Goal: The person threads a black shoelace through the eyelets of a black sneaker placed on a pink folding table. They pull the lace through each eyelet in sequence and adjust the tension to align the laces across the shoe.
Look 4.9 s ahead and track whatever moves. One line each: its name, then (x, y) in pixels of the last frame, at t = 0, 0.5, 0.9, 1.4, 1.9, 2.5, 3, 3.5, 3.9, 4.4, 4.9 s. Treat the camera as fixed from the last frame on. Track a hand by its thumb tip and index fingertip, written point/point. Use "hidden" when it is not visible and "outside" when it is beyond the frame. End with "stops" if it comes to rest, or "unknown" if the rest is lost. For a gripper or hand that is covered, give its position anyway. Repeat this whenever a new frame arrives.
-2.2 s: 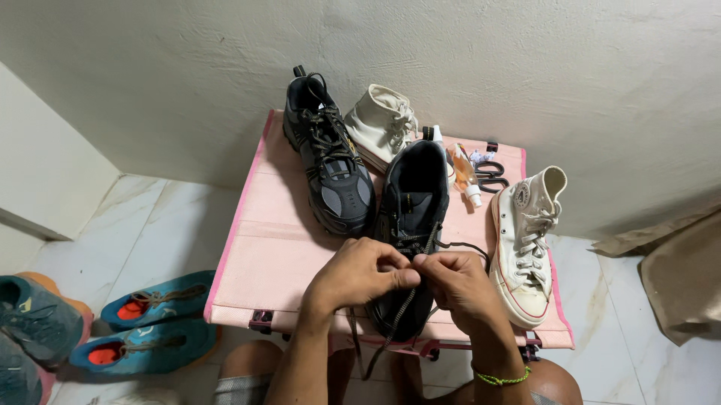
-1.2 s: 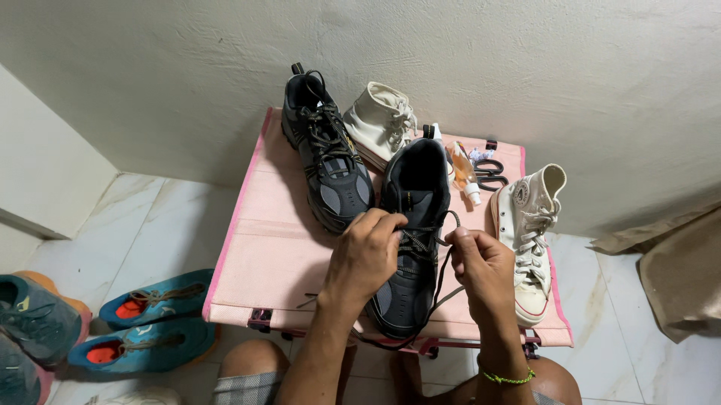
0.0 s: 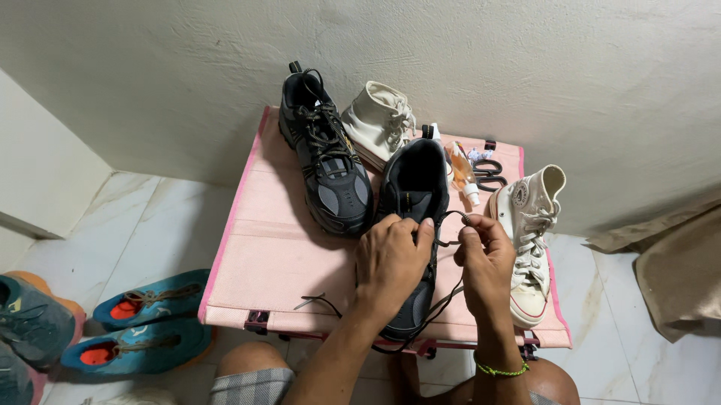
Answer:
black shoelace: (444, 242) (432, 239) (425, 240) (422, 239) (432, 244) (409, 238) (428, 251) (423, 238) (421, 235) (423, 242) (435, 248)
left hand: (429, 221)/(418, 237) (419, 235)/(421, 230) (404, 239)/(400, 231) (396, 232)/(395, 228) (441, 279)/(428, 246) (352, 211)/(353, 209) (443, 269)/(447, 239) (403, 232)/(405, 226) (403, 236)/(406, 207) (417, 232)/(410, 238) (434, 245)/(431, 245)
right hand: (468, 227)/(466, 220) (449, 217)/(450, 212) (461, 216)/(458, 212) (463, 217)/(464, 214) (461, 242)/(465, 226) (439, 251)/(439, 251) (446, 246)/(424, 259) (453, 255)/(446, 256) (452, 250)/(443, 247) (435, 255)/(428, 249) (445, 254)/(449, 261)

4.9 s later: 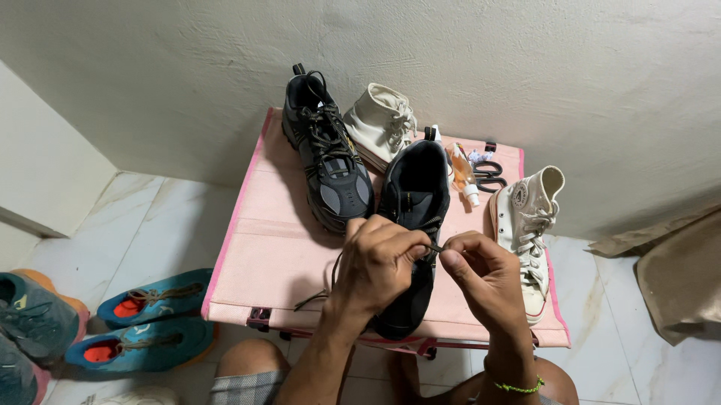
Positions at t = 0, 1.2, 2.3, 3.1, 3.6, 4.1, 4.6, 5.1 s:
black shoelace: (434, 247) (404, 227) (401, 217) (398, 216) (402, 219) (413, 228) (402, 230) (403, 234)
left hand: (432, 245)/(429, 244) (379, 205)/(382, 202) (393, 210)/(397, 205) (385, 199)/(392, 197) (395, 205)/(393, 210) (399, 195)/(404, 198) (393, 202)/(393, 222) (407, 248)/(406, 257)
right hand: (443, 254)/(448, 261) (409, 238)/(412, 236) (402, 226)/(404, 226) (391, 226)/(399, 226) (393, 223)/(404, 225) (424, 228)/(435, 210) (408, 232)/(405, 224) (421, 232)/(405, 241)

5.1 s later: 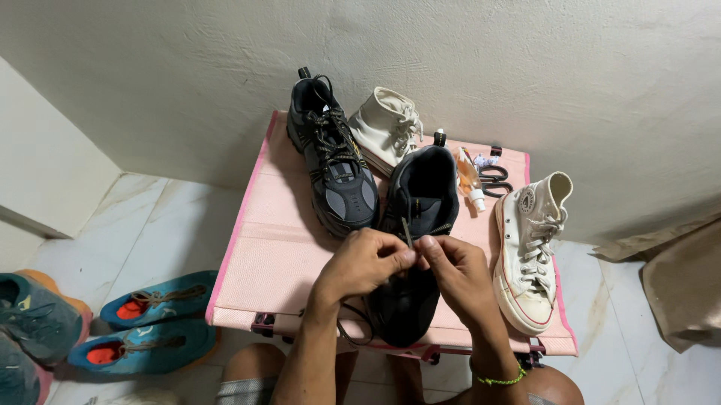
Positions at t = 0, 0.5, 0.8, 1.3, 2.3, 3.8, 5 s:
black shoelace: (409, 239) (407, 247) (404, 250) (407, 247) (413, 242) (404, 256) (418, 240)
left hand: (414, 253)/(412, 262) (411, 243)/(403, 263) (411, 287)/(394, 302) (416, 266)/(407, 280) (398, 221)/(396, 230) (373, 262)/(390, 240) (415, 213)/(420, 206)
right hand: (428, 237)/(411, 245) (403, 287)/(407, 303) (407, 267)/(407, 278) (422, 245)/(407, 261) (430, 256)/(433, 247) (401, 272)/(430, 296) (448, 233)/(448, 234)

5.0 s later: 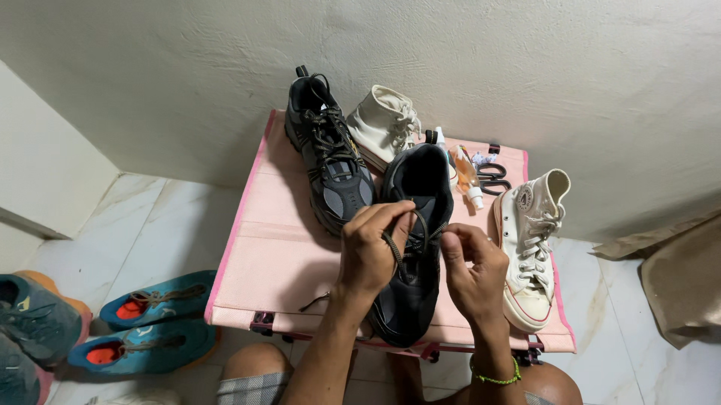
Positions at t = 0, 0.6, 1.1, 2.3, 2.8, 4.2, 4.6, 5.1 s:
black shoelace: (416, 237) (422, 239) (423, 232) (436, 254) (417, 239) (373, 224) (369, 224) (364, 224)
left hand: (412, 210)/(417, 203) (414, 244)/(419, 204) (404, 216)/(412, 219) (445, 259)/(445, 232) (397, 231)/(404, 229) (441, 214)/(448, 212) (443, 208)/(444, 210) (439, 210)/(444, 207)
right hand: (445, 230)/(445, 231) (448, 249)/(442, 243) (464, 237)/(465, 226) (427, 256)/(430, 250) (458, 246)/(461, 239) (460, 223)/(464, 215) (447, 225)/(454, 207) (451, 224)/(453, 210)

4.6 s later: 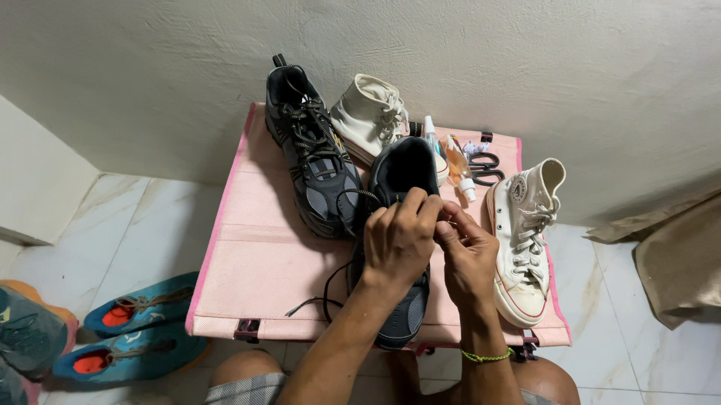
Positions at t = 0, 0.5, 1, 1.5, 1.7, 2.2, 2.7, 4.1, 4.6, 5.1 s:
black shoelace: (356, 225) (351, 224) (413, 236) (412, 234) (412, 234) (406, 234) stops
left hand: (433, 207)/(434, 209) (428, 208)/(434, 205) (402, 218)/(402, 204) (397, 219)/(395, 206) (402, 224)/(399, 208) (382, 209)/(355, 191) (387, 200)/(377, 190) (370, 197)/(369, 198) (370, 202)/(374, 204) (378, 206)/(378, 205)
right hand: (437, 222)/(445, 203) (442, 220)/(445, 205) (450, 215)/(449, 215) (463, 219)/(459, 219) (436, 218)/(445, 212) (449, 221)/(471, 234) (445, 212)/(445, 208) (462, 211)/(462, 213) (457, 210)/(450, 212) (454, 211)/(448, 217)

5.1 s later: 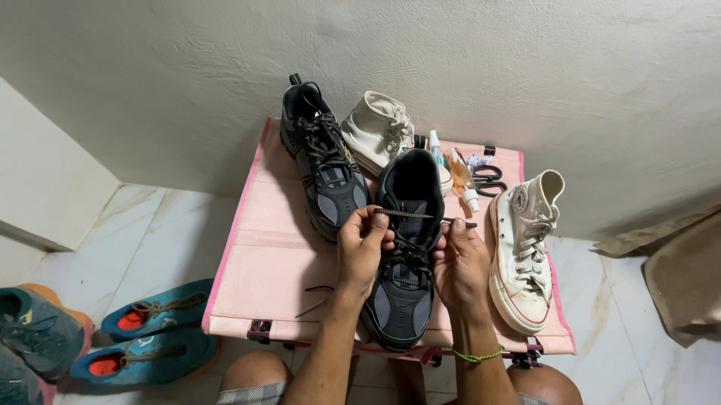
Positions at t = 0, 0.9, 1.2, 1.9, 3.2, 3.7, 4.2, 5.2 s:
black shoelace: (409, 236) (416, 237) (411, 243) (415, 238) (416, 243) (405, 231) (411, 217) (396, 209)
left hand: (384, 214)/(384, 213) (401, 227)/(388, 208) (397, 260)/(379, 235) (406, 247)/(405, 243) (402, 240)/(399, 243) (408, 233)/(397, 224) (403, 224)/(409, 221) (380, 211)/(367, 190)
right hand: (457, 219)/(450, 225) (461, 219)/(459, 224) (451, 228)/(458, 240) (429, 247)/(449, 217) (423, 252)/(435, 219) (410, 239)/(401, 231) (429, 210)/(420, 203) (406, 208)/(407, 208)

